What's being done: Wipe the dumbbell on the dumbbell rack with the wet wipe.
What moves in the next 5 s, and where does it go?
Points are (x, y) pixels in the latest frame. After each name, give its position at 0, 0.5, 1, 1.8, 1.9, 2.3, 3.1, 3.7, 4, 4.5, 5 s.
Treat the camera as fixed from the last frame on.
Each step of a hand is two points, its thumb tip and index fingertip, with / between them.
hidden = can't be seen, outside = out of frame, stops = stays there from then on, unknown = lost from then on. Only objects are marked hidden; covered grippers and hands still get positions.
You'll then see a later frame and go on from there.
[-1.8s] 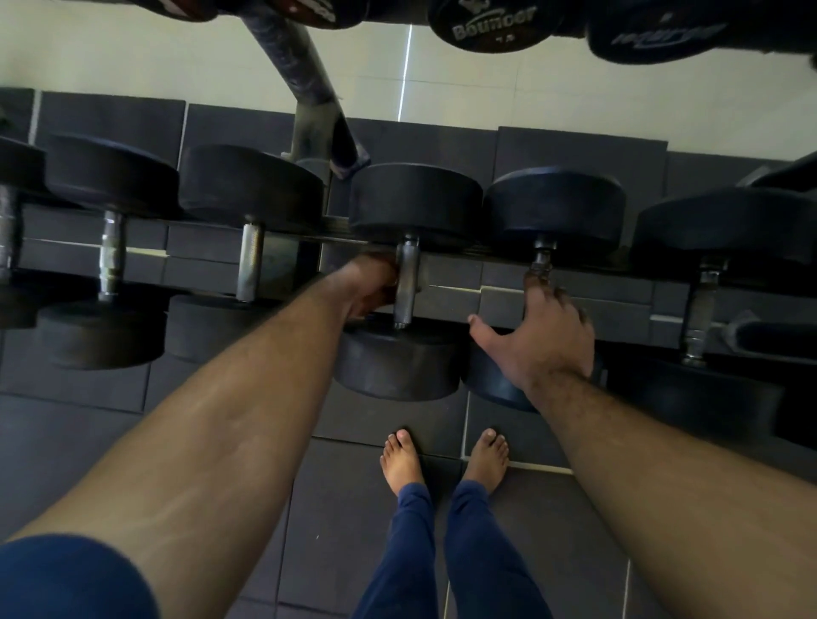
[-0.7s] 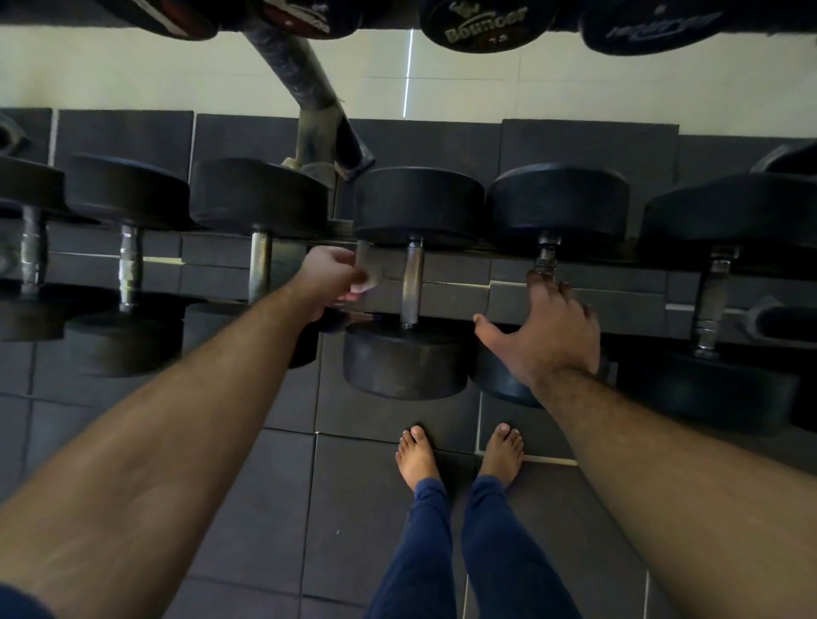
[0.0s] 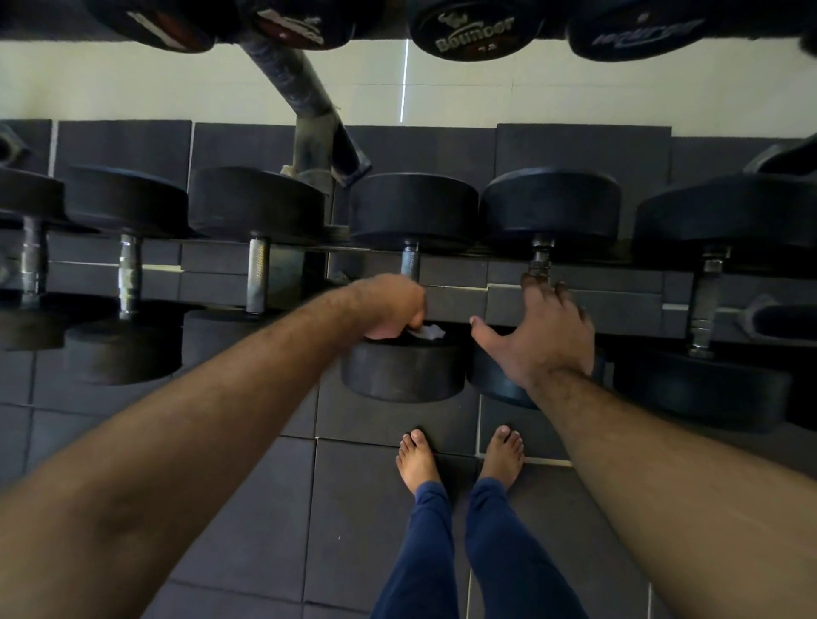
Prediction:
white wet wipe: (426, 332) (420, 298) (414, 265) (384, 305) (380, 262) (485, 292) (564, 284) hidden hidden hidden (524, 266)
left hand: (398, 318)/(407, 326) (407, 254)/(402, 257) (391, 265)/(397, 270) (377, 303)/(381, 306) (369, 283)/(382, 274) (477, 305)/(491, 287) (563, 280)/(560, 282) (548, 308)/(553, 299) (569, 288)/(557, 288) (545, 302)/(545, 297) (539, 264)/(536, 274)
right hand: (471, 314)/(531, 277) (472, 315)/(528, 276) (470, 315)/(520, 293) (468, 315)/(519, 291) (468, 315)/(520, 293) (499, 317)/(522, 288) (678, 337)/(720, 283) (665, 338)/(716, 282) (661, 338)/(717, 282) stops

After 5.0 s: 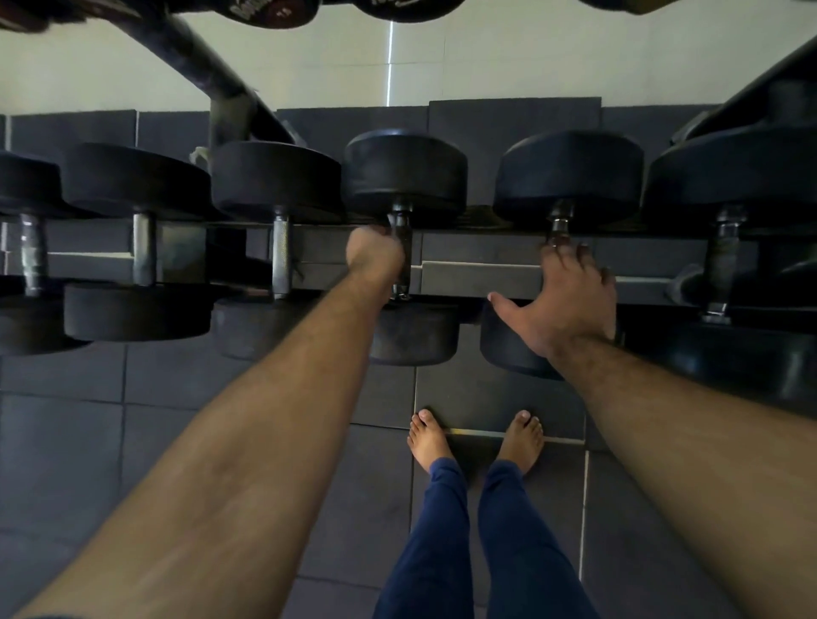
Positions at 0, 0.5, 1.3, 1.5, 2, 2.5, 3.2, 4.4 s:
white wet wipe: (382, 231) (400, 221) (395, 273) (397, 273) (385, 228) (388, 291) (398, 220) (491, 263)
left hand: (397, 229)/(395, 239) (394, 247)/(400, 234) (423, 402)/(417, 380) (391, 330)/(419, 302) (379, 250)/(391, 235) (400, 378)/(398, 370) (385, 223)/(392, 216) (480, 281)/(491, 264)
right hand: (488, 290)/(550, 244) (488, 293)/(546, 248) (487, 291)/(547, 245) (489, 291)/(548, 248) (482, 292)/(540, 256) (484, 293)/(542, 251) (483, 294)/(541, 254) (530, 281)/(528, 281)

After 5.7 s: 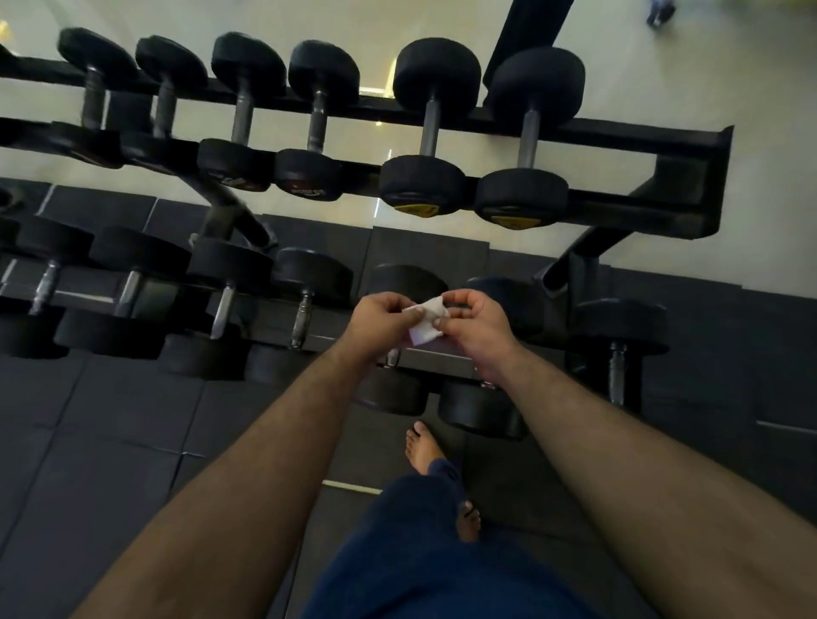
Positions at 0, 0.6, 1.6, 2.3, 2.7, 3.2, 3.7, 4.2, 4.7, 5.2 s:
white wet wipe: (428, 320) (400, 307) (385, 323) (399, 318) (408, 315) (416, 327) (377, 355) (377, 345) (377, 332) (377, 345)
left hand: (419, 312)/(417, 315) (390, 303)/(393, 306) (386, 317)/(383, 317) (395, 338)/(406, 335) (395, 322)/(403, 316) (407, 327)/(412, 327) (380, 349)/(386, 351) (368, 342)/(375, 341) (369, 333)/(379, 331) (367, 346)/(379, 343)
right hand: (437, 327)/(442, 302) (461, 348)/(478, 326) (455, 352)/(499, 339) stops

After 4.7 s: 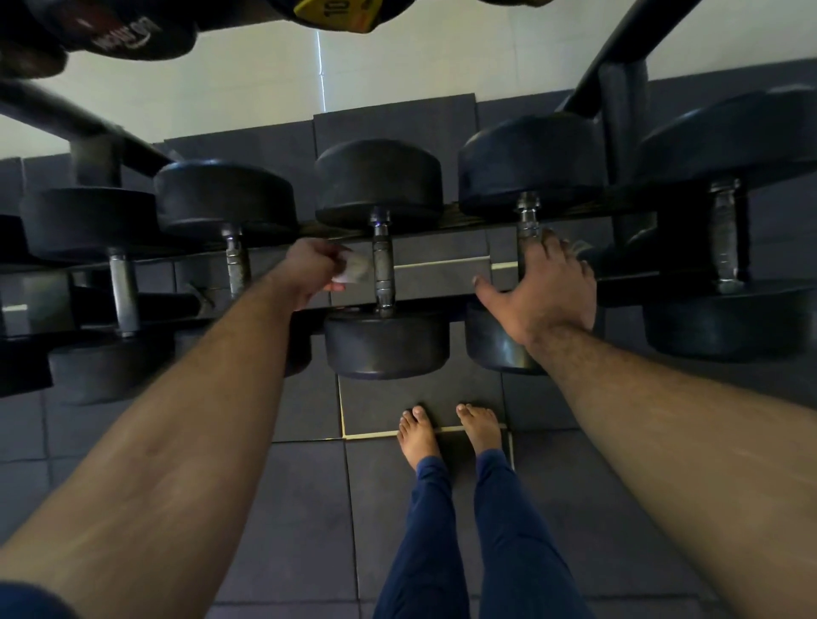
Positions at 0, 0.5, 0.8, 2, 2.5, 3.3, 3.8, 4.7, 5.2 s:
white wet wipe: (351, 267) (357, 285) (372, 296) (385, 247) (422, 257) (520, 227) (552, 290) (530, 257) (518, 239)
left hand: (340, 271)/(352, 264) (343, 289)/(360, 281) (365, 307)/(384, 303) (373, 254)/(384, 252) (413, 242)/(424, 230) (521, 227)/(510, 233) (546, 286)/(542, 285) (564, 266)/(553, 265) (515, 234)/(520, 229)
right hand: (473, 275)/(535, 238) (473, 276)/(534, 237) (473, 274)/(535, 235) (474, 276)/(534, 236) (469, 273)/(524, 236) (688, 277)/(704, 212) (690, 278)/(704, 225) (685, 279)/(706, 236) (686, 280)/(704, 237)

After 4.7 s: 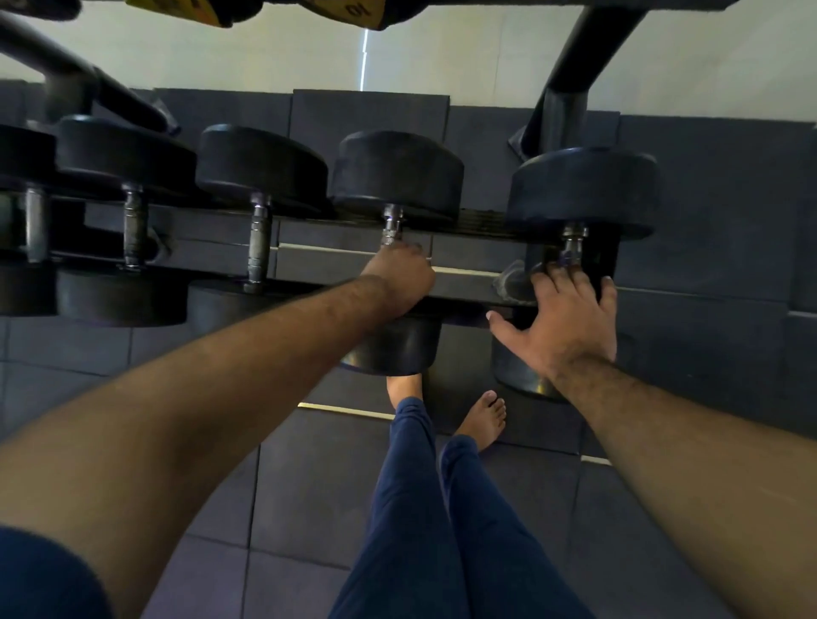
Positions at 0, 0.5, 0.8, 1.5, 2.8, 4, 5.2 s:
white wet wipe: (384, 263) (376, 243) (358, 286) (366, 280) hidden hidden hidden
left hand: (409, 277)/(409, 275) (375, 239)/(378, 234) (353, 279)/(366, 275) (361, 291)/(369, 287) (383, 262)/(393, 262) (570, 241)/(563, 241) (588, 292)/(582, 276)
right hand: (489, 310)/(538, 275) (488, 311)/(536, 276) (486, 309)/(537, 276) (490, 307)/(541, 278) (490, 314)/(539, 268) (627, 367)/(658, 206) (641, 370)/(662, 215)

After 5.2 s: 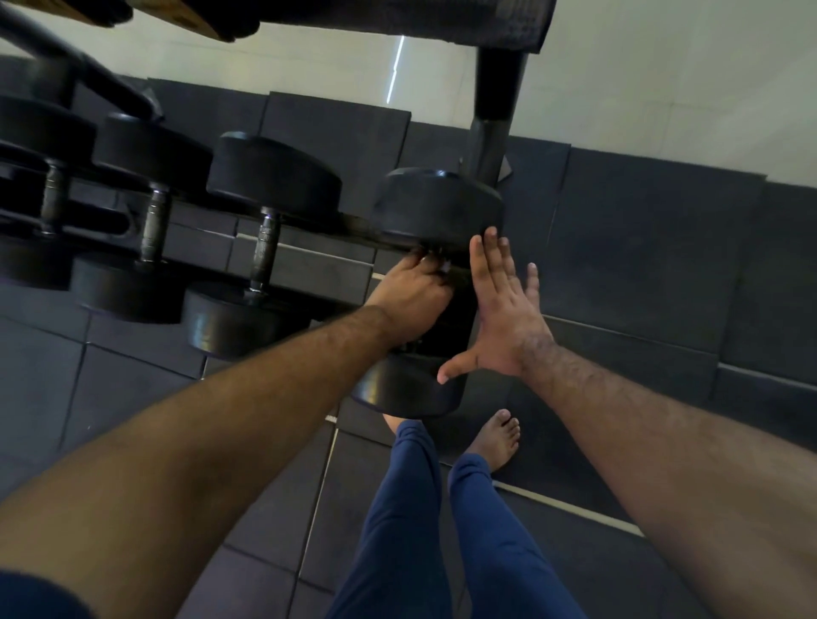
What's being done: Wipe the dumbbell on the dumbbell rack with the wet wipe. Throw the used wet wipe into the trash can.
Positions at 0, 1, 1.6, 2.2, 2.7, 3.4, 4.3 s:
white wet wipe: hidden hidden (427, 327) (406, 270) (402, 255) (423, 267) (390, 315)
left hand: (433, 307)/(439, 292) (404, 318)/(402, 320) (402, 328)/(414, 328) (402, 282)/(423, 270) (396, 259)/(403, 252) (406, 271)/(416, 269) (395, 308)/(401, 306)

